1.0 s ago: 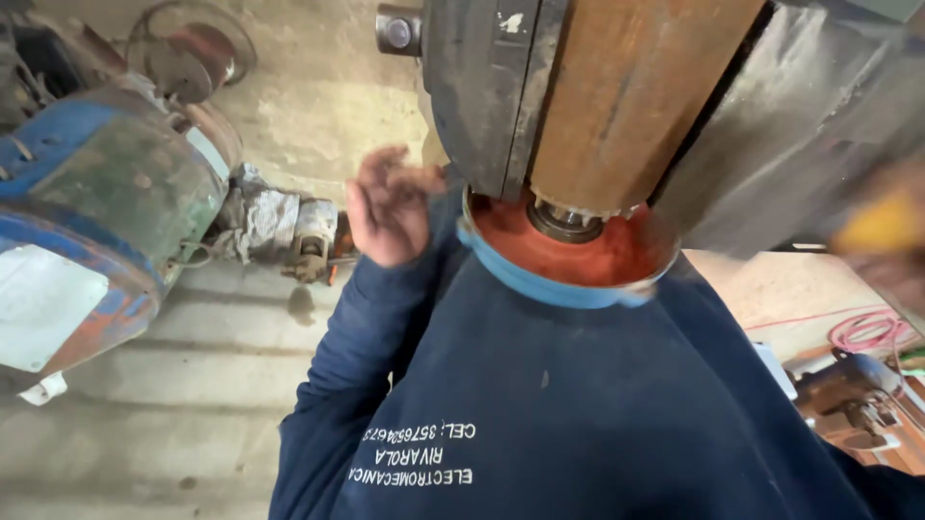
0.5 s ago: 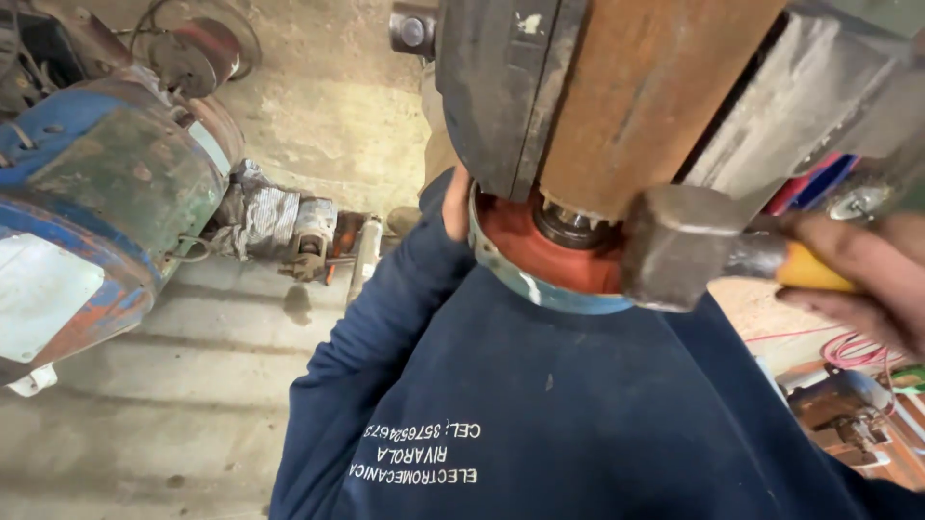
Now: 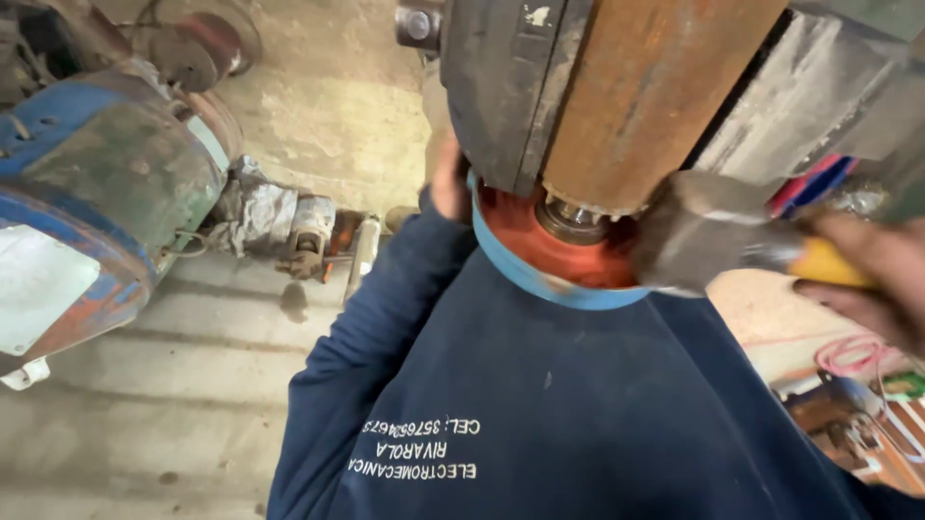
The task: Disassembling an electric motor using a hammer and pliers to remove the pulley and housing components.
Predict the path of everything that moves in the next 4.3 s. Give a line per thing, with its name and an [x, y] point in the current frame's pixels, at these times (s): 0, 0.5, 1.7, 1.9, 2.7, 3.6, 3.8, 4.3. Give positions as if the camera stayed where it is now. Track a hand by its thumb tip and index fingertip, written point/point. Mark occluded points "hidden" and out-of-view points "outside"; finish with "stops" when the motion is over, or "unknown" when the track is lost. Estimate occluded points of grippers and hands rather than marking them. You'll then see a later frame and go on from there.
blue motor end cover: [567, 257] [565, 262] [573, 248] [557, 252] [549, 256] [564, 227] [559, 230] [562, 201]
yellow-handled hammer: [781, 251] [799, 252] [750, 276] [743, 279] [748, 252] [724, 249] [717, 229] [755, 259]
left hand: [448, 132]/[491, 111] [417, 140]/[467, 107] [471, 155]/[516, 121] [470, 213]/[494, 198] [471, 150]/[523, 125] [425, 208]/[461, 138] [455, 247]/[497, 158] [463, 245]/[491, 136]

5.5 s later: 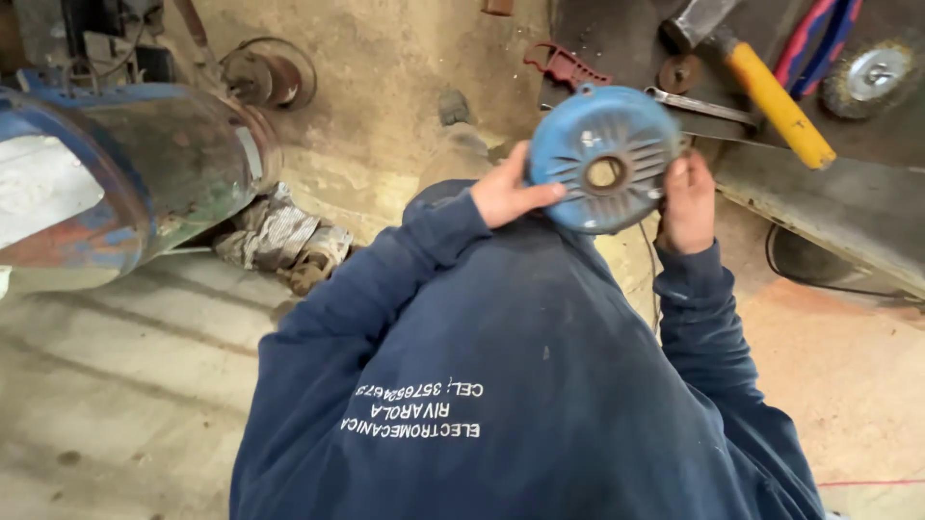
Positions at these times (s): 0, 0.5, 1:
blue motor end cover: [604, 159] outside outside
left hand: [558, 186]/[552, 143] [585, 196]/[613, 138] [467, 153]/[468, 122]
right hand: [661, 164]/[659, 153] outside outside

